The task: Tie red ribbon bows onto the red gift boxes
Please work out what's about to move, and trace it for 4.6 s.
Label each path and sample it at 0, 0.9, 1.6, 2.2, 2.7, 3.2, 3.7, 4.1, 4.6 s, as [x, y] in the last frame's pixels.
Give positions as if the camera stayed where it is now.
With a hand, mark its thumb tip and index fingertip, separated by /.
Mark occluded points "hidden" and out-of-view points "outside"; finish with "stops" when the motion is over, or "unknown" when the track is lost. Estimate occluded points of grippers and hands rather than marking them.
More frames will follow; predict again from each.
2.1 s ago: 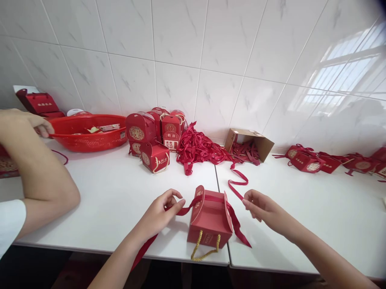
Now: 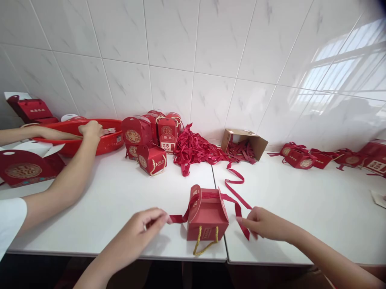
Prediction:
red satin ribbon: [208, 196] [205, 191] [219, 194] [219, 194] [225, 169] [213, 173] [205, 194] [200, 197] [201, 196]
left hand: [168, 215]/[169, 221] [142, 182]/[147, 177] [212, 130]/[215, 135] [217, 123]/[221, 138] [230, 160]/[224, 175] [213, 159]/[219, 183] [148, 194]/[138, 207] [179, 193]/[174, 199] [192, 199]/[182, 207]
right hand: [235, 217]/[253, 238] [262, 177]/[254, 177] [255, 139]/[245, 134] [254, 135]/[242, 139] [233, 159]/[228, 172] [235, 174]/[220, 173] [267, 195]/[270, 208] [241, 191]/[234, 184] [217, 198]/[217, 201]

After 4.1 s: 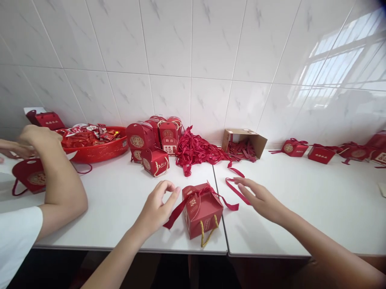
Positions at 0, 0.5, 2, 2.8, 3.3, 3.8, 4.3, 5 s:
red gift box with yellow cord handles: [202, 211] [202, 211] [201, 216] [199, 217] [199, 221] [203, 226] [269, 199] [329, 157]
red satin ribbon: [199, 193] [200, 193] [202, 197] [202, 203] [204, 209] [196, 211] [265, 184] hidden
red satin ribbon: [236, 178] [236, 178] [236, 178] [236, 178] [236, 178] [236, 178] [226, 173] [223, 171]
left hand: [180, 190]/[176, 196] [192, 195]/[184, 203] [196, 197]/[201, 205] [182, 198]/[184, 201] [180, 203]/[178, 210] [178, 189]/[185, 186] [225, 187]/[226, 182] [216, 181]/[217, 186]
right hand: [238, 187]/[232, 181] [215, 194]/[216, 197] [209, 196]/[212, 203] [223, 210]/[228, 211] [232, 214]/[235, 217] [207, 260]/[189, 220] [271, 222]/[256, 198] [234, 194]/[227, 200]

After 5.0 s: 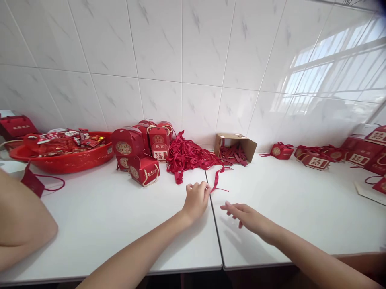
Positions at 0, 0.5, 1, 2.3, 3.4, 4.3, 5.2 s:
red gift box with cream cord handles: [144, 169] [144, 169] [148, 170] [186, 225] [190, 229] [190, 228] [193, 221]
red satin ribbon: [216, 180] [221, 185] [290, 179] [220, 229] [191, 221] [185, 219] [197, 207]
left hand: [209, 189]/[211, 194] [206, 197]/[204, 195] [149, 164]/[136, 155] [193, 202]/[197, 204] [183, 209]/[177, 204] [182, 195]/[181, 202] [182, 200]/[179, 206]

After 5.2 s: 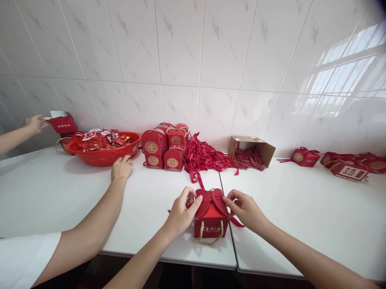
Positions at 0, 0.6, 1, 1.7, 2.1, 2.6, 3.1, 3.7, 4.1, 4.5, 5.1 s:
red satin ribbon: [216, 201] [217, 196] [214, 195] [212, 190] [216, 186] [216, 185] [217, 156] [205, 173] [209, 177] [210, 200] [212, 194]
left hand: [199, 196]/[196, 201] [191, 196]/[187, 207] [193, 212]/[191, 226] [168, 171]/[175, 169] [204, 153]/[208, 153] [209, 142]/[213, 139] [215, 154]/[215, 167] [199, 166]/[198, 182] [177, 179]/[177, 186] [169, 200]/[165, 207] [204, 194]/[197, 195]
right hand: [223, 197]/[227, 205] [249, 196]/[252, 201] [239, 224]/[241, 233] [246, 171]/[243, 173] [237, 153]/[232, 156] [239, 143]/[233, 147] [223, 151]/[221, 160] [224, 176]/[210, 177] [252, 173]/[242, 169] [255, 196]/[250, 193] [217, 202]/[214, 187]

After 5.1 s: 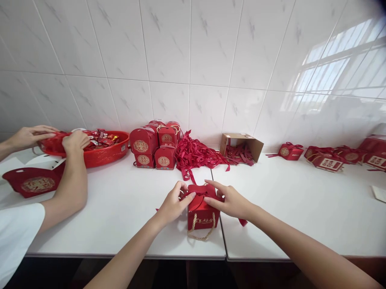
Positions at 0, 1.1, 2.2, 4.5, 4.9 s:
red gift box with cream cord handles: [203, 209] [202, 211] [211, 217] [340, 166] [340, 166]
red satin ribbon: [202, 191] [202, 197] [213, 195] hidden hidden
left hand: [194, 192]/[188, 193] [184, 207]/[183, 211] [206, 197]/[215, 201] [194, 204]/[195, 190] [203, 189]/[206, 190]
right hand: [207, 198]/[204, 184] [224, 193]/[229, 203] [213, 204]/[216, 203] [262, 199]/[261, 192] [224, 207]/[215, 191]

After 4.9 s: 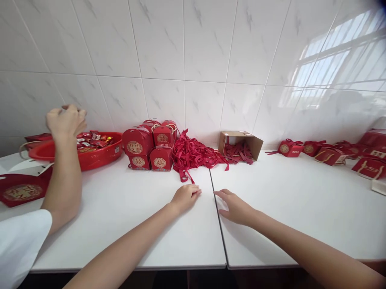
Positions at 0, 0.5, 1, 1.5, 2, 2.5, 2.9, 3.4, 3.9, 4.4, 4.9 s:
red gift box with red cord handles: [161, 158] [161, 158] [161, 158] [162, 158] [176, 179] [190, 226] [190, 225] [187, 227] [189, 227] [191, 229] [191, 230]
red satin ribbon: [191, 179] [193, 200] [202, 215] [198, 205] [219, 217] [218, 230] [213, 228] [200, 221] [191, 228] [194, 225] [199, 224]
left hand: [202, 192]/[204, 193] [193, 184]/[197, 193] [200, 194]/[209, 195] [165, 158]/[156, 150] [177, 183]/[172, 168] [185, 218]/[197, 204] [197, 204]/[201, 203] [187, 196]/[190, 185] [173, 203]/[172, 198] [175, 209]/[174, 200] [171, 200]/[174, 200]
right hand: [223, 210]/[214, 194] [196, 200]/[196, 203] [193, 207]/[193, 200] [200, 209]/[203, 219] [218, 209]/[226, 223] [213, 201]/[220, 215] [202, 198]/[210, 211] [199, 184]/[199, 191] [185, 193]/[194, 204] [178, 202]/[191, 208] [180, 200]/[188, 207]

